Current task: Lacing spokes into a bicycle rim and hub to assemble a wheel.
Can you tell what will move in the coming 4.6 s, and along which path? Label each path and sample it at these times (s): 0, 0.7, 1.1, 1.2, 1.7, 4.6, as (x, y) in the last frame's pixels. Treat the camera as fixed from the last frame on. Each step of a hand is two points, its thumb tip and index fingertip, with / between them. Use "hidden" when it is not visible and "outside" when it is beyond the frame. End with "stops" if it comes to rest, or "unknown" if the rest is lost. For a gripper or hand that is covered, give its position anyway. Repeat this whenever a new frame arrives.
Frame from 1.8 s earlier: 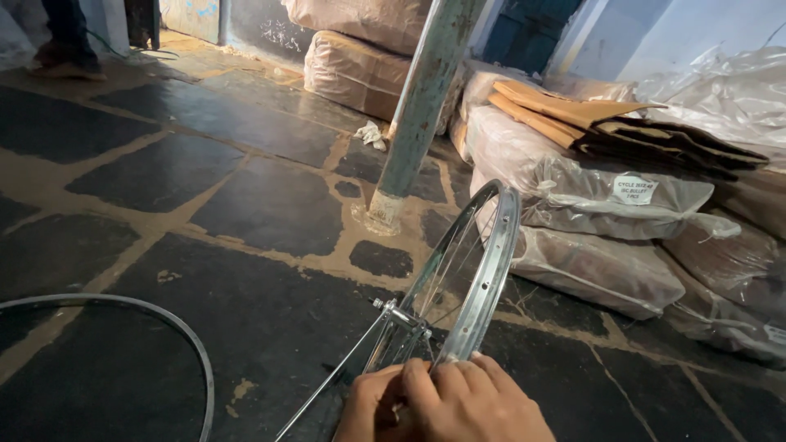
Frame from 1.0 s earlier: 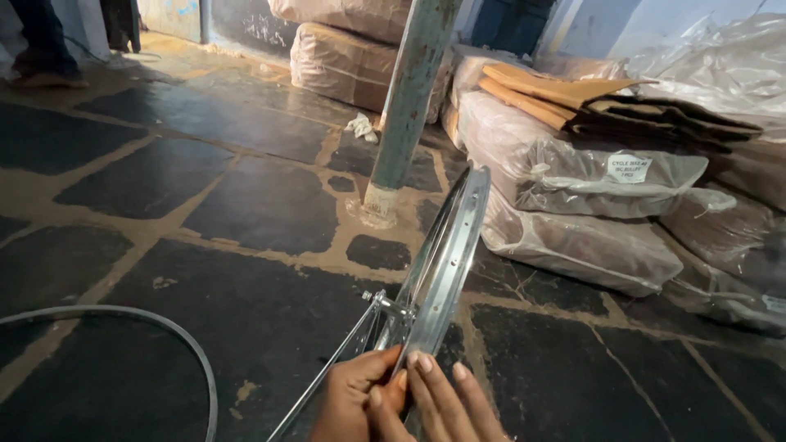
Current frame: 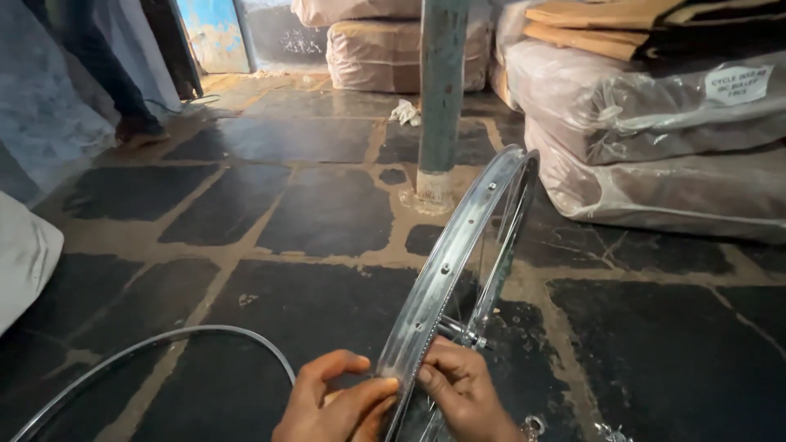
left hand: (388, 398)/(387, 381) (365, 402)/(358, 376) (374, 417)/(373, 401) (375, 423)/(381, 407) (369, 432)/(372, 407) (408, 382)/(421, 374)
right hand: (420, 370)/(404, 367) (416, 376)/(399, 370) (419, 381)/(406, 379) (421, 382)/(405, 379) (419, 383)/(402, 381) (384, 410)/(392, 393)

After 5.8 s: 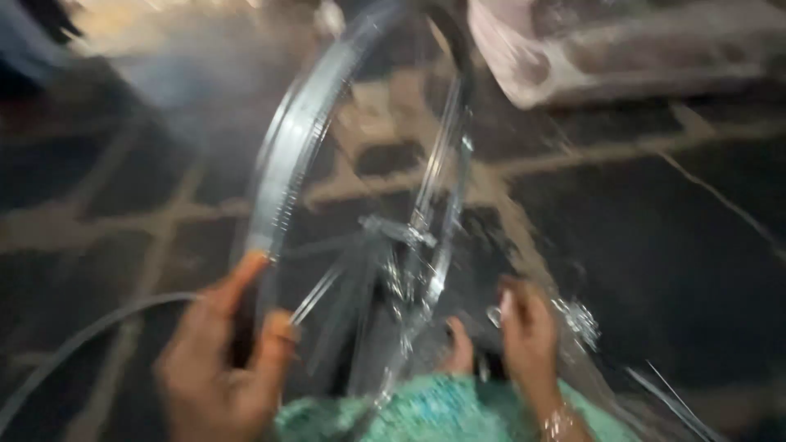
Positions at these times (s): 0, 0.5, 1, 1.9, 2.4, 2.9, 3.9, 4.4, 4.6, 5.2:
steel bicycle wheel with hub and spokes: (356, 215) hidden hidden (340, 219) (344, 224) (361, 214) (358, 209) (382, 215) stops
ring-shaped metal spoke key: (496, 316) (496, 316) (473, 307) (472, 317) (459, 325) (304, 285) (262, 314) (298, 303) (312, 298) (315, 336)
right hand: (508, 307)/(504, 292) (489, 329)/(505, 314) (470, 323)/(484, 306) (464, 341)/(472, 294) (449, 343)/(454, 298) (328, 308)/(303, 274) (318, 343)/(289, 298) (292, 310)/(292, 284) (310, 349)/(315, 295) (300, 303)/(305, 270)

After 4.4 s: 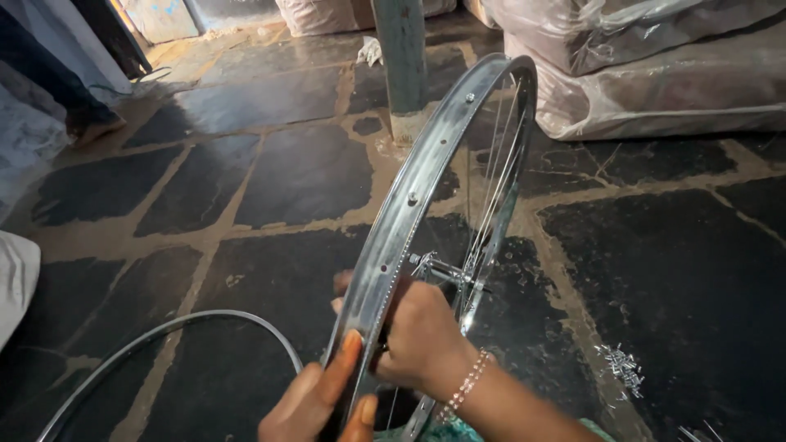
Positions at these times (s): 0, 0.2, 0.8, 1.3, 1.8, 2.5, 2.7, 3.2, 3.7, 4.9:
steel bicycle wheel with hub and spokes: (430, 239) (429, 234) (426, 237) (422, 238) (422, 236) (410, 242) (408, 247) (409, 244) (409, 247) (418, 240)
ring-shaped metal spoke key: (379, 322) (388, 319) (388, 349) (386, 342) (458, 298) (541, 369) (542, 371) (545, 379) stops
left hand: (358, 393)/(349, 336) (350, 392)/(346, 338) (357, 393)/(349, 341) (365, 392)/(355, 339) (356, 382)/(345, 329) (351, 409)/(297, 362) (373, 391)/(316, 329) (373, 389)/(320, 326) (374, 393)/(327, 347) (391, 397)/(349, 348)
right hand: (344, 326)/(345, 301) (359, 366)/(366, 313) (351, 320)/(357, 289) (394, 370)/(386, 333) (454, 326)/(464, 306) (524, 378)/(539, 372) (517, 359)/(529, 347) (397, 308)/(402, 294) (386, 312)/(379, 286) (430, 223)/(401, 234)

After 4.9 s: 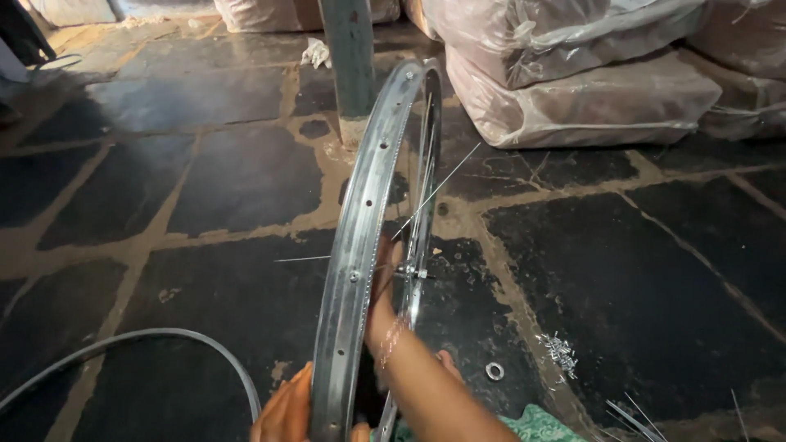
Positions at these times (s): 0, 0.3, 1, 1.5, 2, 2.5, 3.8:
steel bicycle wheel with hub and spokes: (375, 252) (362, 253) (365, 248) (356, 255) (360, 248) (356, 249) (357, 254)
left hand: (354, 413)/(308, 367) outside/(297, 396) (309, 406)/(253, 359) (297, 405)/(306, 386) (306, 403)/(316, 374) (331, 394)/(319, 378) (317, 387)/(306, 367)
right hand: (385, 234)/(356, 246) (372, 225)/(330, 230) (364, 390)/(372, 351) (393, 393)/(355, 349) (349, 407)/(333, 340) (366, 324)/(373, 305) (366, 355)/(371, 344)

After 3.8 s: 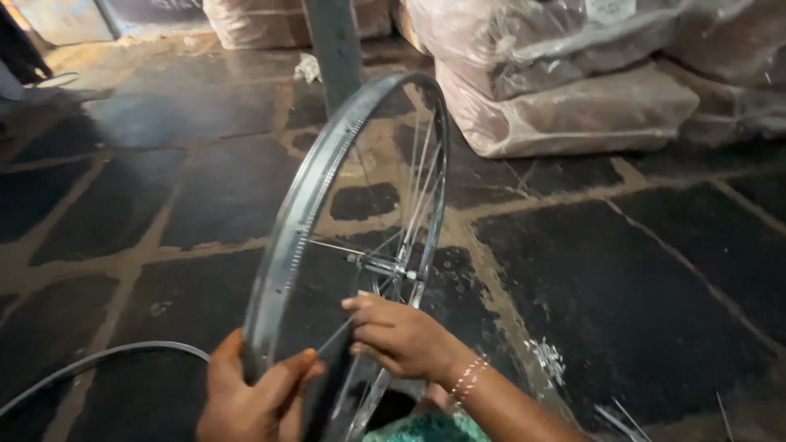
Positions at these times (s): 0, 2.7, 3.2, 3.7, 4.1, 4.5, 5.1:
steel bicycle wheel with hub and spokes: (350, 252) hidden hidden (392, 260) (389, 271) (372, 267) (388, 263)
right hand: (358, 347)/(362, 337) (574, 360)/(575, 363) (532, 363)/(537, 362) (510, 334)/(496, 318) (432, 403)/(405, 400) (347, 413)/(331, 378) (337, 424)/(349, 400)

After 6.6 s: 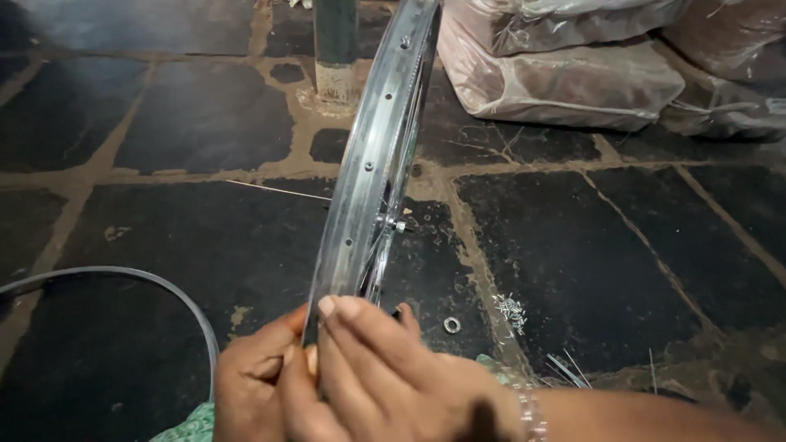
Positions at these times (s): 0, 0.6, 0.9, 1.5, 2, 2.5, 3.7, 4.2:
steel bicycle wheel with hub and spokes: (368, 196) (366, 206) (378, 197) (387, 196) (382, 189) (381, 189) hidden hidden
ring-shaped metal spoke key: (452, 325) (452, 325) (452, 325) (452, 325) (452, 325) (452, 325) (452, 325) (438, 309)
left hand: (318, 347)/(333, 310) (324, 320)/(329, 299) (321, 326)/(308, 313) (323, 333)/(314, 315) (315, 332)/(309, 317) (295, 343)/(301, 320) unknown
right hand: (320, 362)/(316, 355) (345, 296)/(332, 292) (348, 297)/(337, 296) (353, 297)/(334, 293) (352, 294)/(335, 287) (343, 318)/(322, 299) (464, 305)/(470, 305) (432, 320)/(447, 301)

